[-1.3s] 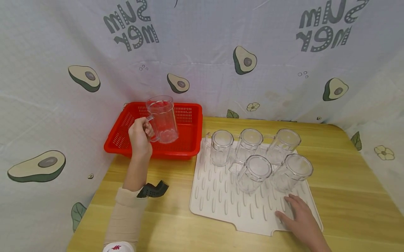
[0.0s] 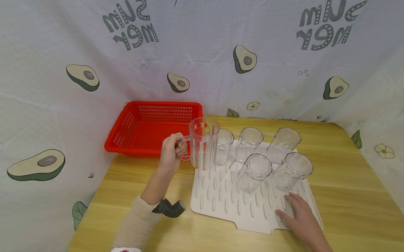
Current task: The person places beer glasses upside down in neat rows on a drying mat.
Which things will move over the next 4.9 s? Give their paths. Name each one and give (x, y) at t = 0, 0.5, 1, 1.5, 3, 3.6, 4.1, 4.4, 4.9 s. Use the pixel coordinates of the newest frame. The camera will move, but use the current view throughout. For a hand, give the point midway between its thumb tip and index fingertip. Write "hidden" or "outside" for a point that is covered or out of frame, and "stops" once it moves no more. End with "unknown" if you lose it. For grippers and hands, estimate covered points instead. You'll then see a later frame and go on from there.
clear beer glass with handle: (204, 143) (218, 154) (218, 155) (219, 156) (219, 157) (220, 158) (223, 168) (225, 177) (227, 187)
left hand: (186, 141) (200, 149) (201, 151) (201, 152) (199, 155) (200, 156) (202, 165) (206, 175) (212, 182)
right hand: (290, 206) (291, 203) (299, 192) (297, 184) (239, 175) (235, 175) (233, 167) (233, 166) (229, 168)

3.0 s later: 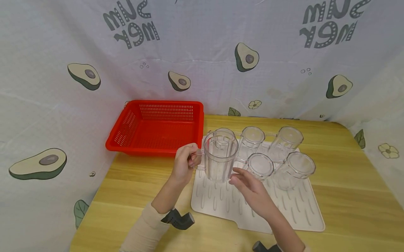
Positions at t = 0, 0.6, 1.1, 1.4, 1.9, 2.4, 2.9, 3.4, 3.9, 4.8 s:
clear beer glass with handle: (220, 157) (221, 158) (224, 167) (226, 177) (228, 187) (222, 185) (223, 187) (227, 187) (227, 183) (224, 179)
left hand: (200, 154) (201, 156) (202, 164) (207, 175) (213, 182) (209, 159) (209, 162) (211, 171) (212, 172) (213, 168)
right hand: (240, 174) (236, 175) (234, 167) (234, 166) (230, 168) (233, 167) (236, 166) (239, 172) (237, 176) (234, 172)

